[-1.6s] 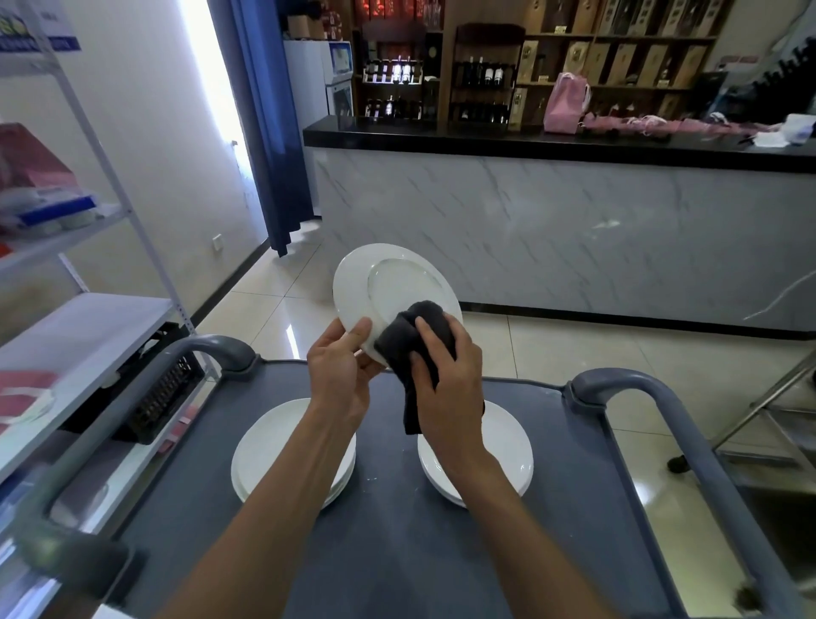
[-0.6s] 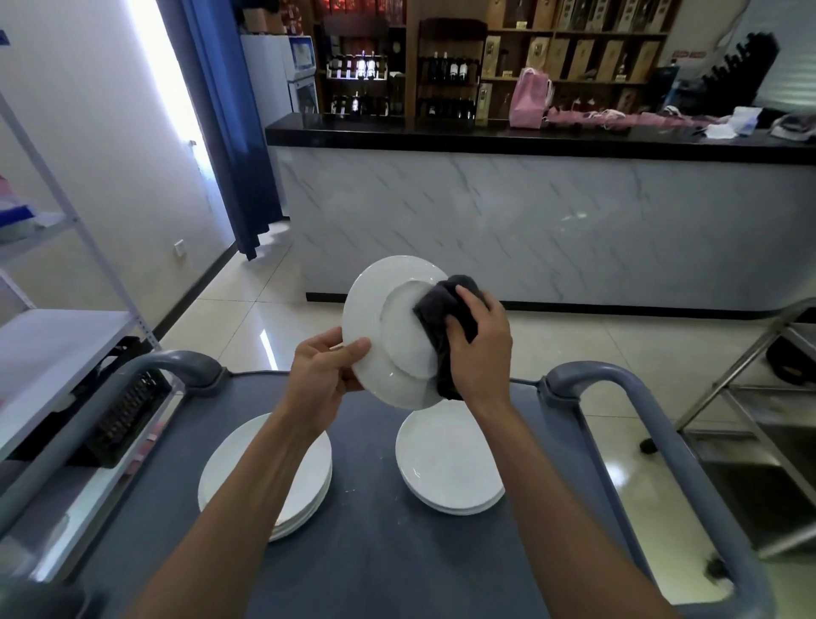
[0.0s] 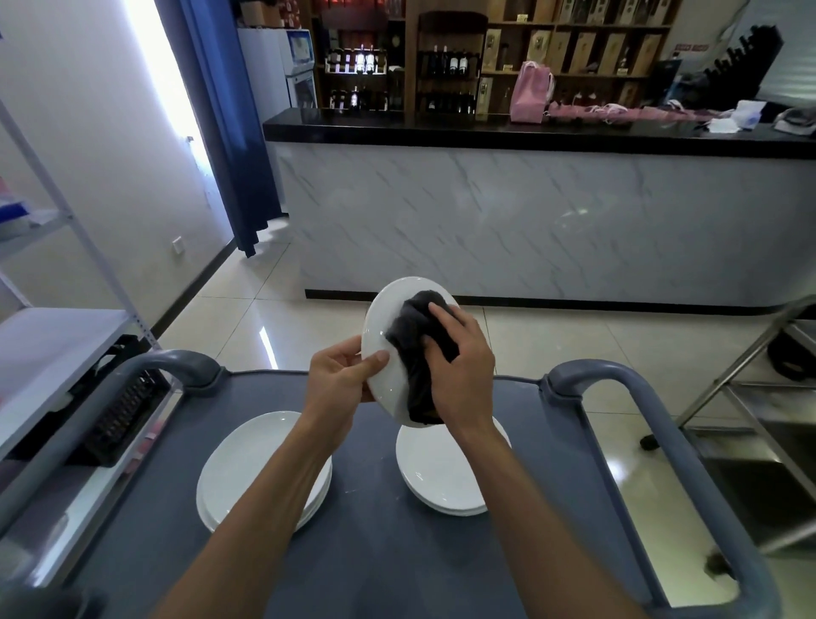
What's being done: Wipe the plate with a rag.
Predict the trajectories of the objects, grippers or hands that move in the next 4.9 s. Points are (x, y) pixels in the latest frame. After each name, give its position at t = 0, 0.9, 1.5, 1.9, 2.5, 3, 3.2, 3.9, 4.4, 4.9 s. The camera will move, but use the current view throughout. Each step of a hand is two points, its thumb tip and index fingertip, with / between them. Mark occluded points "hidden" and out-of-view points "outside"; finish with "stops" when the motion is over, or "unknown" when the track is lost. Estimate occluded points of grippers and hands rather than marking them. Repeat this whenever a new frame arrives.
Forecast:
dark gray rag: (418, 342) (526, 435) (527, 449) (514, 458) (504, 471) (487, 474) (477, 471) (375, 454) (293, 458) (283, 468)
white round plate: (411, 351) (454, 404) (458, 423) (454, 438) (451, 447) (458, 449) stops
left hand: (385, 355)/(389, 340) (425, 427)/(437, 429) (438, 456)/(453, 457) (426, 496)/(445, 477) (421, 512)/(445, 490) (442, 505)/(441, 488) (434, 507)/(432, 478) (328, 486)/(330, 463) (229, 464)/(216, 449) (231, 469)/(220, 452)
right hand: (429, 337)/(432, 304) (537, 437)/(543, 405) (539, 452)/(544, 421) (526, 460)/(530, 429) (515, 473)/(517, 443) (497, 475)/(497, 443) (488, 471)/(488, 441) (384, 452)/(382, 421) (305, 457)/(299, 428) (295, 469)/(290, 440)

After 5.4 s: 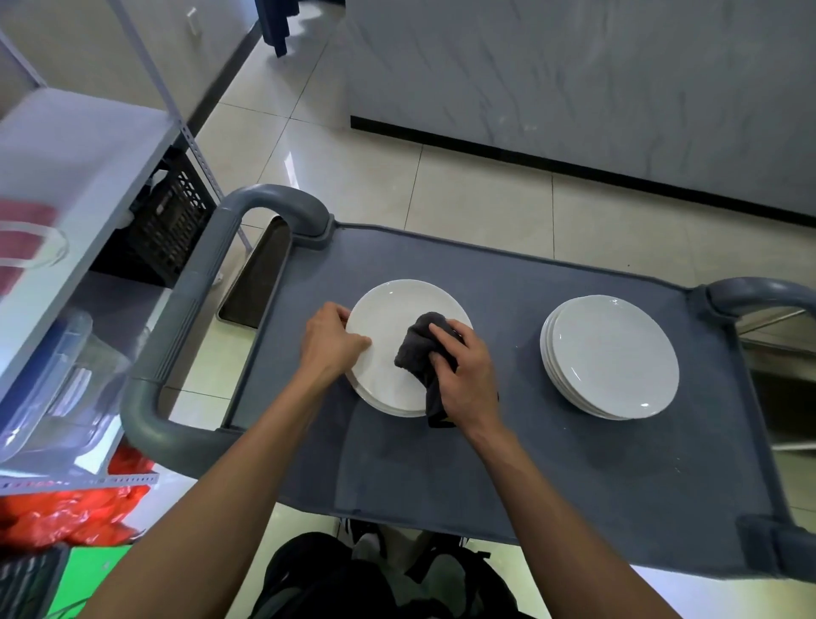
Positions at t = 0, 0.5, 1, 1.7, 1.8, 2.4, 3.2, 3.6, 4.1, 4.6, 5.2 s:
dark gray rag: (425, 354) (394, 361) (404, 360) (482, 295) (501, 279) (588, 228) (629, 298) (633, 315) (669, 281) (655, 262) (611, 268)
white round plate: (408, 345) (403, 346) (404, 345) (501, 293) (517, 293) (604, 297) (629, 258) (645, 269) (652, 295) (675, 332) (649, 320)
left hand: (365, 341)/(351, 323) (348, 332)/(355, 333) (353, 333)/(364, 336) (447, 307)/(463, 304) (462, 306)/(478, 300) (541, 308)/(554, 294) (573, 299)/(579, 271) (585, 308)/(590, 278) (586, 327)/(601, 305) (609, 345)/(620, 321) (581, 335)/(598, 315)
right hand: (438, 356)/(432, 327) (403, 366)/(405, 324) (415, 378)/(422, 335) (495, 309)/(508, 263) (514, 293)/(530, 247) (601, 239)/(620, 192) (639, 310)/(665, 269) (646, 327)/(676, 289) (687, 289)/(708, 249) (670, 269)/(691, 217) (627, 278)/(641, 226)

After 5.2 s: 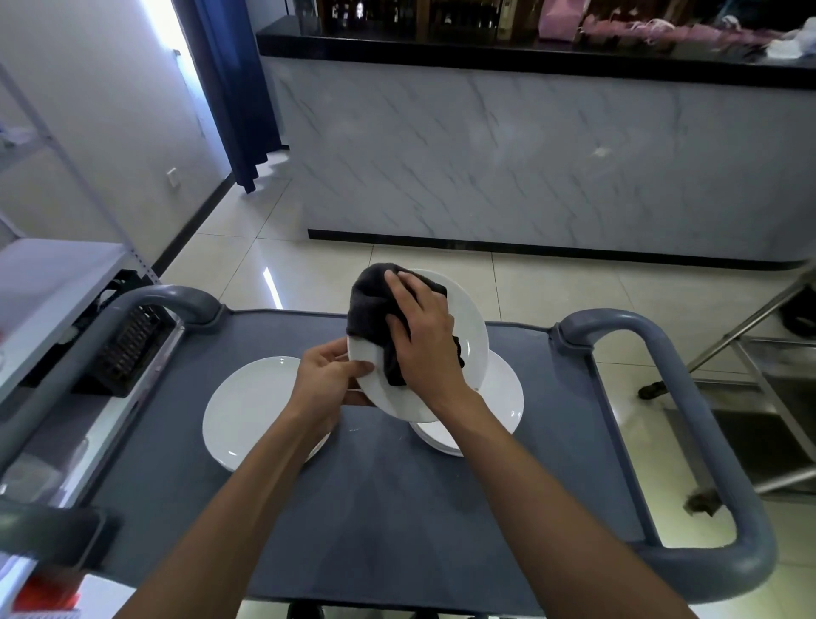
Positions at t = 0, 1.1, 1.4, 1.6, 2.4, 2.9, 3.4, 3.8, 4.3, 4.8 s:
dark gray rag: (380, 308) (379, 266) (357, 275) (377, 273) (394, 241) (397, 254) (388, 282) (383, 291) (381, 306) (388, 316)
white round plate: (418, 346) (354, 232) (356, 226) (354, 227) (354, 268) (347, 264) (345, 279) (336, 289) (337, 306) (333, 305)
left hand: (369, 367)/(380, 348) (320, 276)/(323, 249) (320, 267)/(324, 243) (316, 266)/(319, 243) (306, 273)/(317, 246) (297, 262)/(317, 244) (289, 268)/(305, 253) (291, 274)/(309, 262) (294, 292)/(310, 278) (265, 301)/(288, 337)
right hand: (396, 315)/(394, 273) (385, 273)/(407, 237) (365, 291)/(382, 248) (390, 286)/(401, 244) (410, 254)/(417, 207) (414, 267)/(428, 217) (406, 295)/(414, 249) (395, 300)/(406, 251) (393, 314)/(393, 277) (403, 325)/(400, 295)

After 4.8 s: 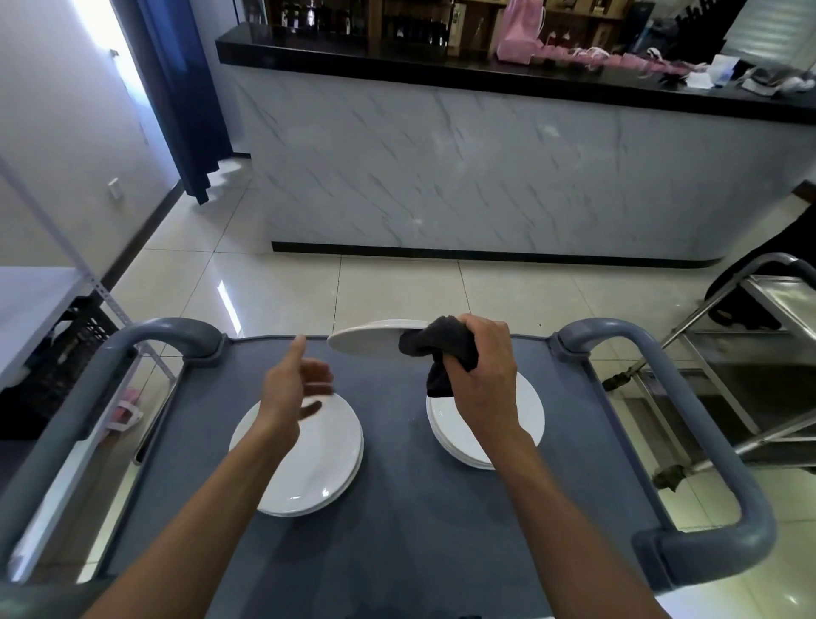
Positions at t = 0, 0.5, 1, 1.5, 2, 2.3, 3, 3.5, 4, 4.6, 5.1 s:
dark gray rag: (441, 346) (431, 366) (414, 379) (402, 340) (400, 319) (430, 306) (444, 329) (427, 345) (413, 343) (402, 334) (439, 329)
white round plate: (385, 338) (384, 351) (375, 333) (394, 365) (376, 353) (377, 351) (380, 327) (378, 298) (383, 298) (400, 304) (418, 341)
left hand: (307, 337)/(330, 371) (345, 353)/(358, 354) (347, 348)/(346, 328) (369, 366)/(378, 353) (356, 353)/(360, 347) (347, 350)/(356, 342) (330, 332)/(339, 320) (340, 321)/(345, 304) (348, 321)/(350, 304) (363, 321)/(373, 313) (379, 342)/(388, 333)
right hand: (455, 353)/(454, 325) (446, 364)/(435, 343) (427, 380)/(426, 333) (419, 341)/(417, 303) (416, 318)/(414, 281) (440, 299)/(439, 267) (453, 314)/(457, 291) (443, 326)/(452, 309) (424, 338)/(458, 317) (414, 327)/(429, 293) (445, 329)/(468, 292)

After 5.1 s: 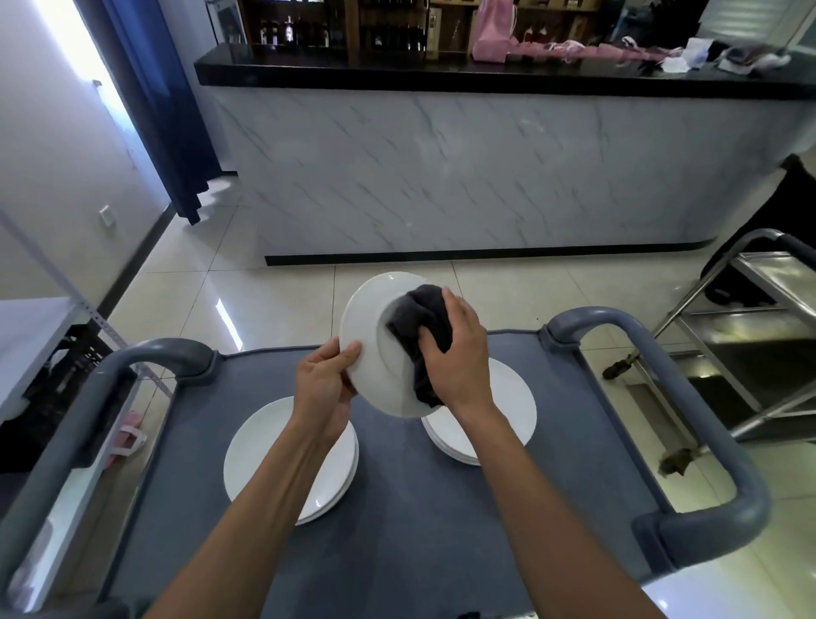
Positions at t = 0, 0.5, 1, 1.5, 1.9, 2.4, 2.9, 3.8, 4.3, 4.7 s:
dark gray rag: (420, 329) (475, 369) (558, 377) (569, 403) (555, 416) (543, 427) (519, 426) (346, 437) (306, 455) (295, 458)
white round plate: (399, 343) (425, 352) (493, 367) (486, 385) (480, 402) stops
left hand: (360, 346)/(369, 337) (397, 347)/(406, 344) (467, 378)/(473, 378) (478, 416)/(494, 417) (477, 455)/(491, 443) (468, 471)/(483, 454) (471, 459)/(463, 442) (272, 464)/(260, 445) (254, 470)/(229, 458) (256, 472)/(233, 459)
right hand: (425, 329)/(445, 291) (484, 364)/(497, 327) (572, 373)/(593, 338) (582, 399)/(599, 365) (567, 410)/(579, 375) (554, 423)/(562, 388) (528, 421)/(532, 386) (356, 430)/(349, 391) (318, 449)/(307, 411) (306, 454)/(296, 417)

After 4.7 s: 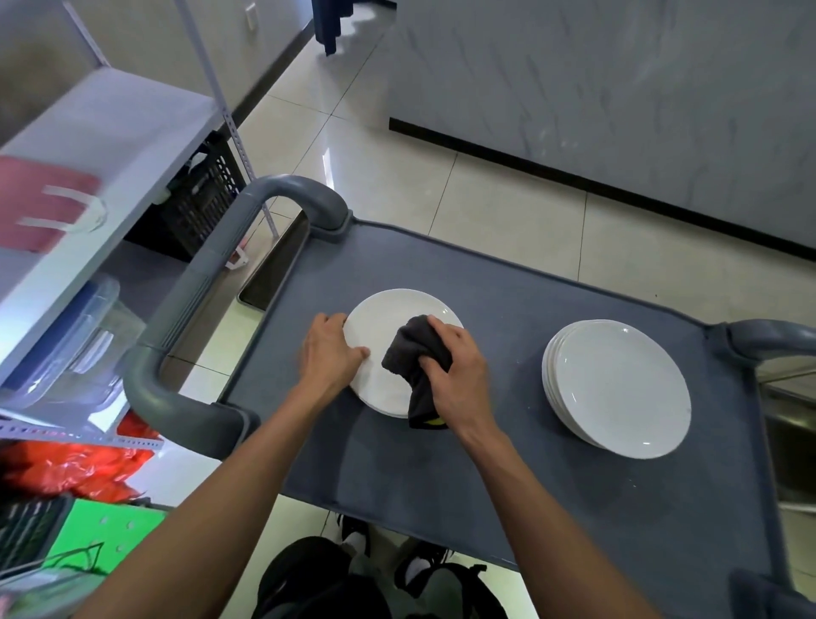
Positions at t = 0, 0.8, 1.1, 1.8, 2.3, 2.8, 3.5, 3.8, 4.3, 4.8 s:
dark gray rag: (416, 359) (396, 358) (397, 359) (393, 344) (438, 292) (534, 270) (663, 252) (658, 291) (612, 340) (668, 329)
white round plate: (403, 351) (404, 353) (403, 356) (403, 344) (457, 301) (557, 313) (638, 291) (655, 283) (657, 283) (666, 281)
left hand: (368, 350)/(348, 329) (347, 333)/(351, 333) (348, 346)/(349, 337) (352, 355)/(369, 327) (402, 318)/(424, 290) (489, 319)/(517, 292) (561, 320)/(581, 285) (577, 319)/(595, 281) (585, 315)/(589, 284) (585, 313)/(583, 278)
right hand: (428, 359)/(428, 319) (405, 365)/(415, 330) (409, 387)/(419, 340) (409, 365)/(410, 322) (458, 312)/(462, 267) (554, 279)/(563, 233) (682, 264)/(705, 217) (673, 305)/(703, 263) (625, 357)/(653, 309) (689, 345)/(712, 303)

